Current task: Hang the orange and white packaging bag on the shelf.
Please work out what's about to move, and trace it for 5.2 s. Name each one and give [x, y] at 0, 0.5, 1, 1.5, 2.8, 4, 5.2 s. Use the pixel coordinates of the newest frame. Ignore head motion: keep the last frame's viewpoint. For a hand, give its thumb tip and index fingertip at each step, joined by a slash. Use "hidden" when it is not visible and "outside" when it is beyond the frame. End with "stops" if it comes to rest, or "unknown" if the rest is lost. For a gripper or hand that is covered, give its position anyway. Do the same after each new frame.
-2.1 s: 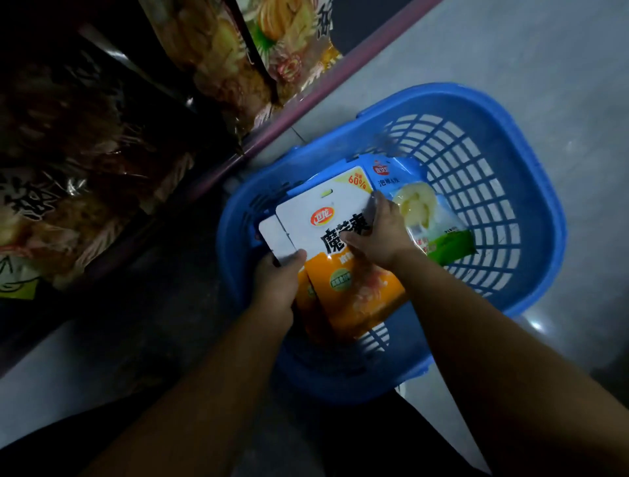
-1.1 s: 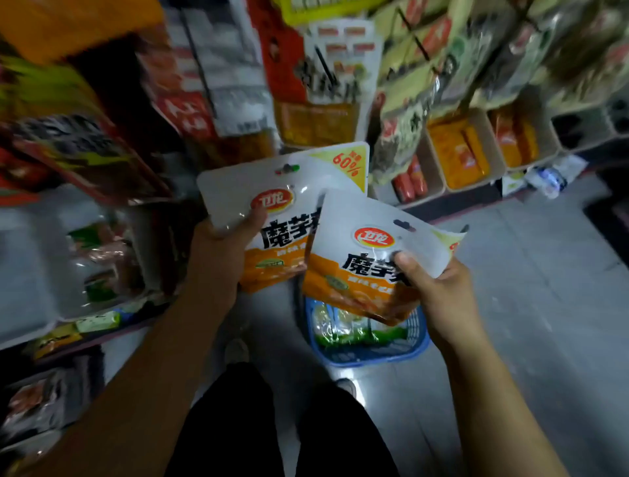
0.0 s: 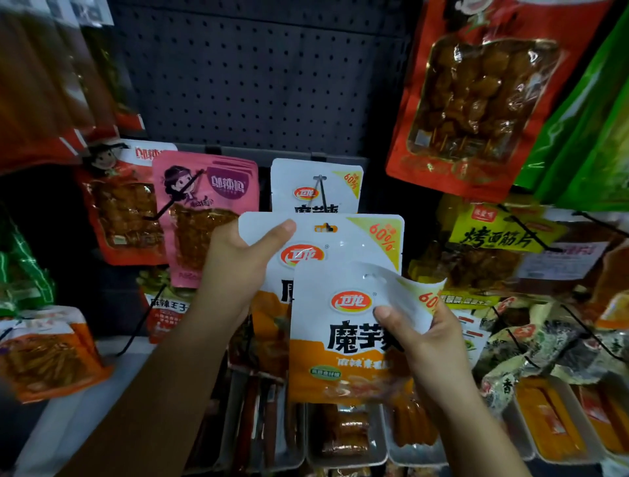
orange and white snack bag: [289, 285] [290, 276] [292, 274] [293, 248] [308, 210] [308, 210] hidden
orange and white snack bag: [356, 332] [351, 330] [350, 325] [343, 289] [318, 298] [314, 281] [316, 229]
left hand: [288, 221]/[297, 217] [298, 226]/[301, 224] [299, 230]/[301, 222] [291, 207]/[289, 199] [295, 260]/[285, 245] [283, 264]/[281, 255] [277, 262]/[276, 267]
right hand: [379, 312]/[383, 291] [367, 307]/[377, 291] [367, 302]/[378, 285] [354, 255]/[367, 248] [333, 276]/[334, 257] [359, 234]/[357, 238] [339, 270]/[344, 280]

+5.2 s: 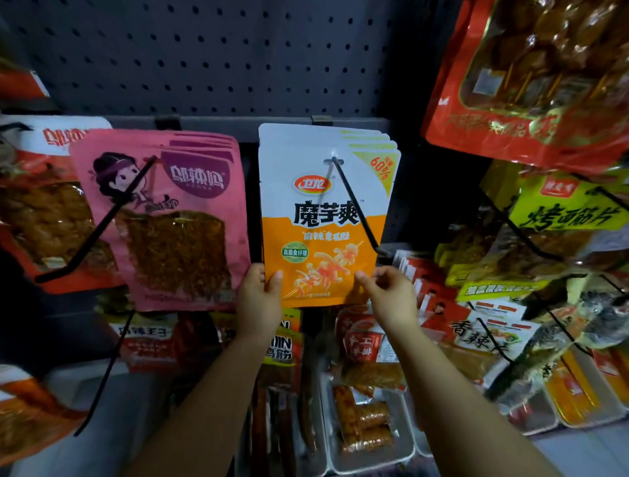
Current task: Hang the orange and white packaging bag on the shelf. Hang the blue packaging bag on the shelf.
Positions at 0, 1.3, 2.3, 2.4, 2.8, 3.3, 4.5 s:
left hand: [278, 270]/[278, 276] outside outside outside outside outside/[371, 470] unknown
right hand: [358, 270]/[364, 281] outside outside outside outside outside unknown

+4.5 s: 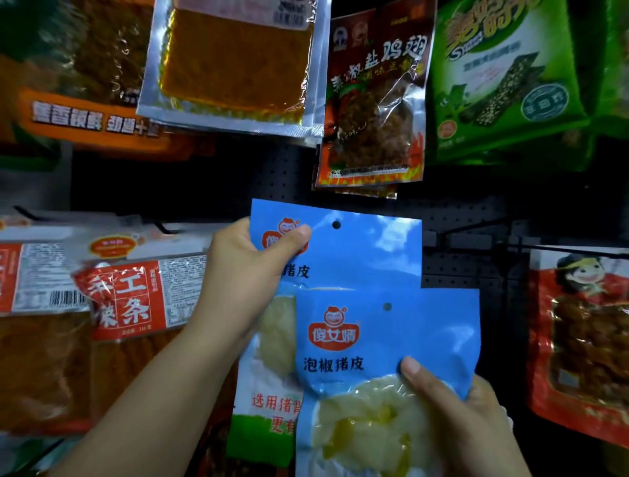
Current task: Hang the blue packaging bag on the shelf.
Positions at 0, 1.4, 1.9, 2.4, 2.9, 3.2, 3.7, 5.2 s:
blue pork skin snack bag: [310, 315] [318, 296] [324, 287] [335, 249] hidden hidden hidden hidden
blue pork skin snack bag: [385, 403] [371, 371] [378, 372] [354, 353] [336, 310] [329, 307] [329, 321] [332, 289]
left hand: [307, 228]/[302, 232] [312, 242]/[304, 238] [311, 249]/[297, 243] [322, 278]/[318, 273] [305, 226]/[296, 226] [296, 222]/[289, 226] [296, 232]/[291, 236] [323, 284]/[288, 265]
right hand: [392, 386]/[391, 350] [383, 332]/[380, 327] [391, 334]/[385, 323] [388, 307]/[372, 302] [383, 226]/[372, 229] [373, 223]/[362, 232] [371, 230]/[364, 241] [348, 307]/[354, 302]

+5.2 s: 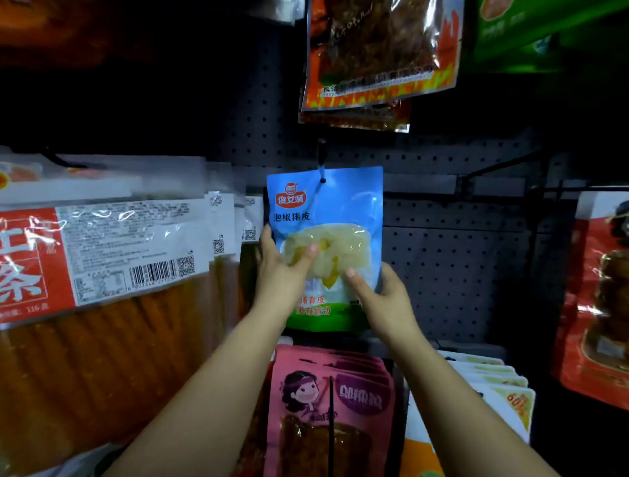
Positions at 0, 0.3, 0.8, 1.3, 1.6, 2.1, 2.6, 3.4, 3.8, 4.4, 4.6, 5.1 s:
blue pork skin snack bag: hidden hidden hidden outside outside outside outside outside outside outside [334, 422] [261, 298]
blue pork skin snack bag: hidden hidden hidden hidden hidden outside hidden hidden outside outside [456, 453] [393, 362]
left hand: [315, 242]/[272, 220] [312, 239]/[266, 217] [334, 352]/[318, 317] outside outside outside outside outside outside [423, 439]/[420, 417] [336, 298]/[344, 283] [292, 144]/[292, 165]
right hand: [346, 269]/[354, 263] [349, 262]/[348, 278] [396, 362]/[412, 348] unknown

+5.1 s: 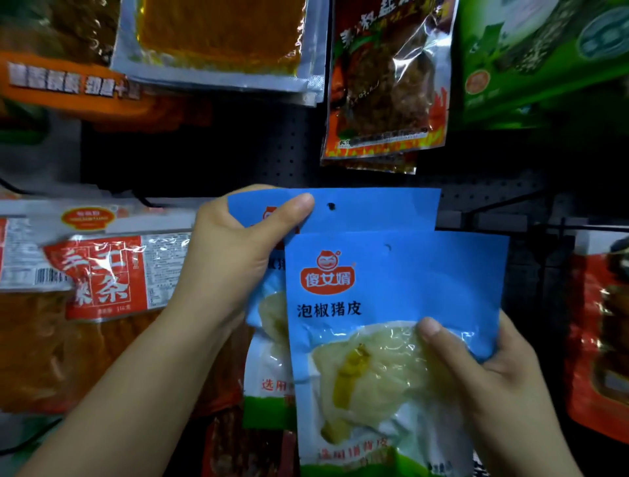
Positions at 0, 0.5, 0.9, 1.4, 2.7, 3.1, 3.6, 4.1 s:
blue pork skin snack bag: [285, 305] [277, 301] [290, 294] [312, 272] hidden hidden hidden hidden
blue pork skin snack bag: [388, 369] [378, 357] [369, 346] [368, 316] [337, 329] [326, 308] [331, 302] [329, 320]
left hand: [311, 199]/[310, 213] [307, 187]/[302, 200] [316, 205]/[312, 215] [324, 212]/[322, 213] [292, 240]/[304, 235] [287, 204]/[298, 209] [291, 204]/[301, 207] [287, 226]/[299, 227]
right hand: [407, 325]/[430, 295] [412, 322]/[412, 287] [397, 305]/[395, 294] [388, 277]/[391, 273] [390, 200]/[381, 224] [376, 180]/[370, 206] [374, 173]/[373, 203] [373, 194]/[375, 221]

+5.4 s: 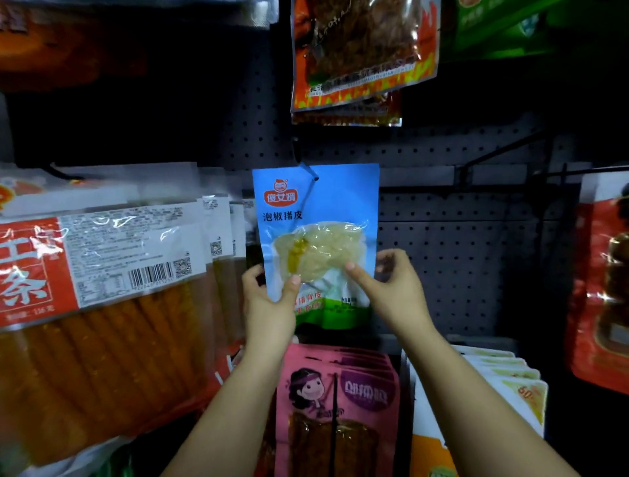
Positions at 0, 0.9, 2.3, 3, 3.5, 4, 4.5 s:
left hand: [298, 272]/[273, 263] [285, 356]/[289, 356] outside outside outside outside outside
right hand: [348, 259]/[367, 259] [354, 342]/[359, 336] unknown

